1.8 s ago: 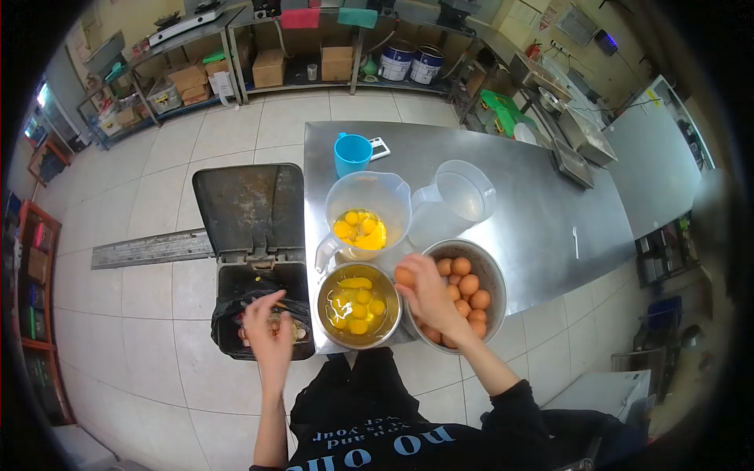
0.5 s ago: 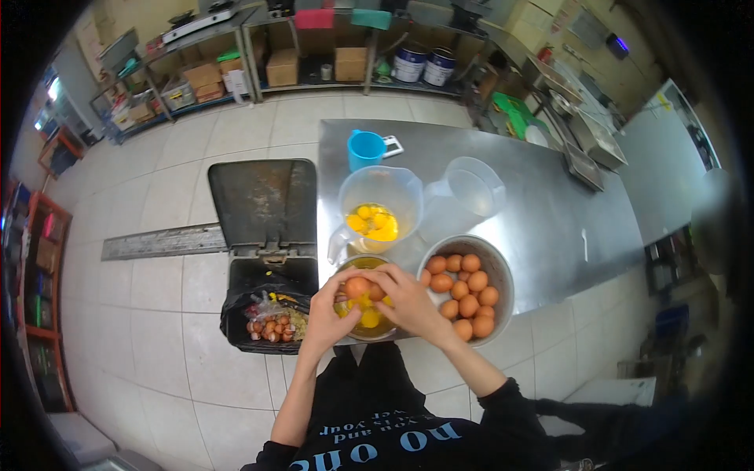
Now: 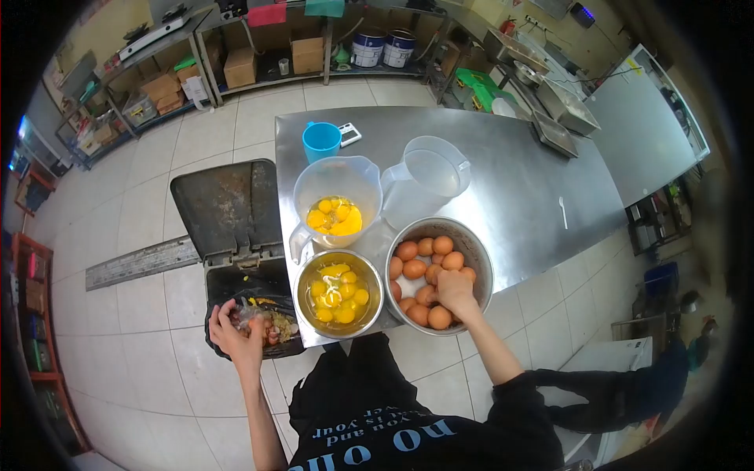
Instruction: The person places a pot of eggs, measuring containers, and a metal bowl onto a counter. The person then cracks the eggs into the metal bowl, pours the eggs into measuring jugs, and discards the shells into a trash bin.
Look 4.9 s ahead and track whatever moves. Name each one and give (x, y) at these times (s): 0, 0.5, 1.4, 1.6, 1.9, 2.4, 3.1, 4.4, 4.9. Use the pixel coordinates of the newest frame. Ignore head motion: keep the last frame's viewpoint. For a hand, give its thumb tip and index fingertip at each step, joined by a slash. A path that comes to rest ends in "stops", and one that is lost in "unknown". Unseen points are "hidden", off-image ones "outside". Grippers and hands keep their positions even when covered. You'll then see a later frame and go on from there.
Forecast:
brown egg: hidden (417, 264) (350, 278) (338, 280) (322, 282) (273, 333) hidden hidden hidden
brown egg: hidden hidden hidden hidden hidden hidden (382, 263) (307, 313) hidden
left hand: (256, 319)/(232, 301) (235, 309)/(214, 296) (347, 292)/(339, 264) (342, 292)/(331, 267) (324, 293)/(320, 269) (285, 335)/(260, 312) (304, 305)/(295, 286) (317, 320)/(294, 286) (216, 342)/(191, 337)
right hand: (432, 295)/(437, 281) (423, 238)/(404, 243) (353, 283)/(343, 258) (346, 290)/(332, 261) (348, 292)/(329, 266) (436, 273)/(434, 250) (376, 271)/(370, 251) (339, 319)/(339, 287) (359, 327)/(351, 332)

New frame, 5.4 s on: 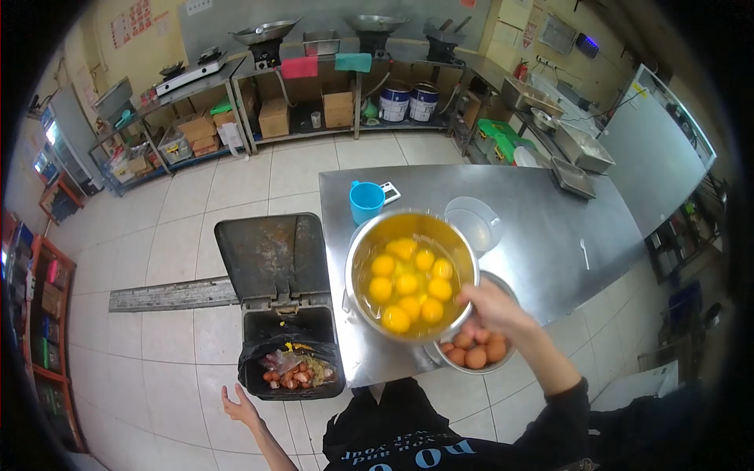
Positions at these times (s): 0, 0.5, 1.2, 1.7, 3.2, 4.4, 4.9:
small steel mixing bowl: (411, 277) (413, 196) (408, 218) (397, 335) (387, 346) stops
brown egg: hidden hidden hidden hidden hidden (462, 296) (424, 309)
left hand: (235, 382)/(222, 385) (237, 396)/(221, 397) (256, 382)/(237, 373) (324, 380)/(320, 353) (407, 338)/(399, 308) (308, 361)/(279, 342) (348, 344)/(341, 326)
right hand: (458, 295)/(448, 290) (449, 209)/(448, 184) (436, 245)/(447, 217) (439, 348)/(429, 351) (410, 320)/(401, 311) (471, 301)/(470, 287) (420, 317)/(416, 299)

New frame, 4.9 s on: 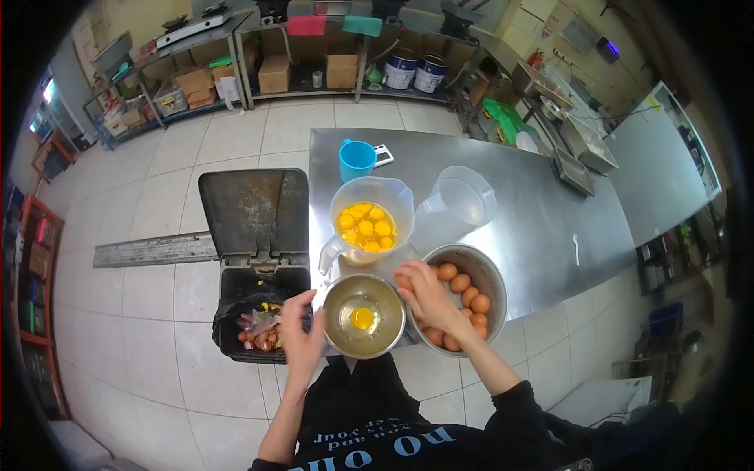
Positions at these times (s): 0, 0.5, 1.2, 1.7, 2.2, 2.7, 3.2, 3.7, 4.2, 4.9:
brown egg: (405, 280) (376, 304) (357, 318) hidden hidden hidden hidden hidden hidden hidden
brown egg: (434, 290) (434, 290) (434, 290) (431, 296) (402, 283) (384, 304) (354, 304) (277, 324) hidden hidden
brown egg: hidden hidden hidden hidden hidden hidden hidden hidden (434, 285) (380, 296)
left hand: (321, 310)/(315, 290) (372, 316)/(370, 288) (371, 331)/(357, 297) (256, 313)/(223, 295) (299, 303)/(276, 280) (381, 318)/(378, 285) (354, 316)/(352, 291) (297, 328)/(275, 301) (258, 308)/(239, 292) (381, 309)/(377, 279)
right hand: (400, 288)/(398, 268) (378, 311)/(371, 285) (371, 326)/(358, 294) (432, 297)/(427, 282) (400, 291)/(397, 269) (388, 304)/(376, 286) (374, 313)/(356, 287) (423, 295)/(429, 274) (421, 292)/(433, 274) (384, 297)/(378, 279)

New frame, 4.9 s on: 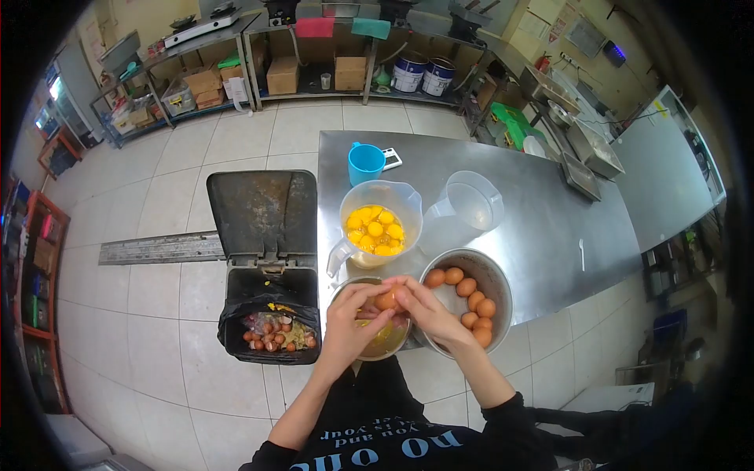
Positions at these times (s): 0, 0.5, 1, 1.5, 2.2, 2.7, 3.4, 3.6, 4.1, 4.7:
brown egg: (388, 299) (366, 306) (350, 329) hidden hidden hidden hidden hidden hidden hidden
brown egg: (423, 293) (423, 293) (423, 293) (424, 292) (410, 285) (393, 309) (369, 306) (367, 304) (343, 325) hidden
left hand: (388, 311)/(385, 282) (368, 317)/(362, 295) (361, 335)/(343, 306) (267, 315)/(246, 304) (288, 318)/(282, 299) (390, 327)/(388, 289) (374, 319)/(367, 294) (365, 313)/(361, 290) (347, 337)/(340, 305) (260, 342)/(254, 335)
right hand: (392, 300)/(385, 282) (371, 316)/(362, 289) (360, 337)/(352, 304) (424, 301)/(421, 292) (405, 294)/(403, 271) (393, 322)/(385, 292) (377, 314)/(368, 287) (375, 313)/(367, 285) (361, 341)/(355, 305) (449, 314)/(442, 309)

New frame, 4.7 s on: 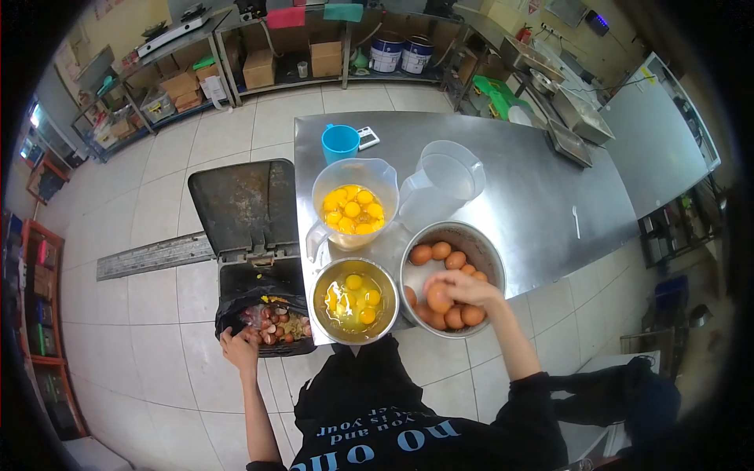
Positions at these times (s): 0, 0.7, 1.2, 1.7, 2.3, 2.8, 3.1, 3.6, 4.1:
brown egg: (439, 296) (385, 267) (351, 295) (314, 318) hidden hidden hidden hidden hidden
brown egg: hidden hidden (433, 301) (433, 280) (433, 258) (385, 267) (364, 289) (333, 309) hidden
brown egg: (409, 296) (409, 296) (409, 296) (409, 296) (409, 296) (409, 296) (409, 296) (409, 296) (415, 279)
left hand: (253, 335)/(247, 329) (343, 299)/(341, 273) (345, 306)/(344, 278) (326, 327)/(309, 297) (259, 313)/(244, 298) (351, 295)/(349, 268) (361, 302)/(359, 270) (346, 318)/(325, 291) (256, 313)/(230, 298)
right hand: (436, 291)/(429, 286) (378, 276)/(376, 252) (357, 304)/(345, 278) (392, 306)/(387, 275) (435, 265)/(419, 252) (379, 274)/(374, 251) (365, 297)/(354, 268) (359, 310)/(353, 276) (412, 280)/(406, 269)

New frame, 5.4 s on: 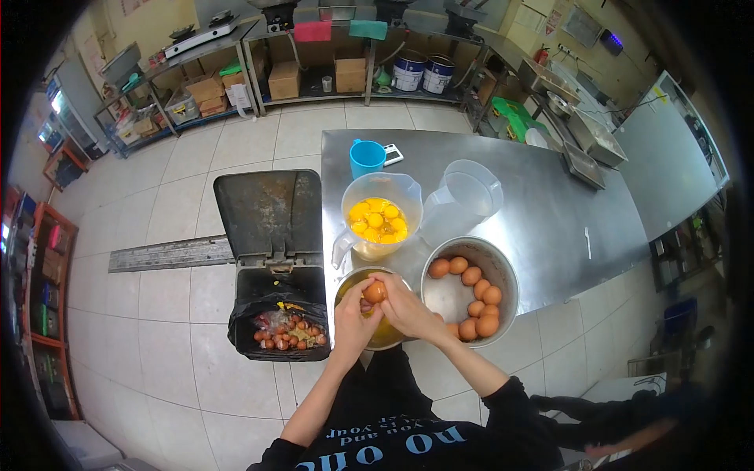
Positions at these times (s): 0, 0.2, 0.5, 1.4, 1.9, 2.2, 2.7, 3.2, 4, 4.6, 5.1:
brown egg: (375, 291) (358, 291) (336, 318) hidden hidden hidden hidden hidden hidden hidden hidden
brown egg: (437, 320) (437, 320) (437, 320) (414, 278) (388, 290) (371, 303) (356, 301) hidden hidden hidden hidden
brown egg: (438, 268) (438, 268) (438, 268) (438, 268) (438, 268) (438, 268) (438, 268) (438, 270) (415, 273) (383, 294) (361, 306)
left hand: (377, 301)/(371, 276) (363, 304)/(360, 277) (351, 325)/(325, 300) (301, 310)/(266, 293) (387, 301)/(384, 272) (370, 312)/(364, 289) (360, 312)/(358, 284) (288, 326)/(266, 307) (344, 295)/(341, 277) (384, 310)/(380, 277) (370, 320)/(360, 293)
right hand: (387, 298)/(376, 271) (389, 304)/(371, 277) (364, 327)/(362, 297) (415, 286)/(411, 270) (391, 287)/(383, 273) (377, 309)/(368, 285) (389, 315)/(366, 291) (444, 277)/(436, 265) (411, 281)/(408, 261) (387, 308)/(378, 274) (368, 317)/(365, 284)

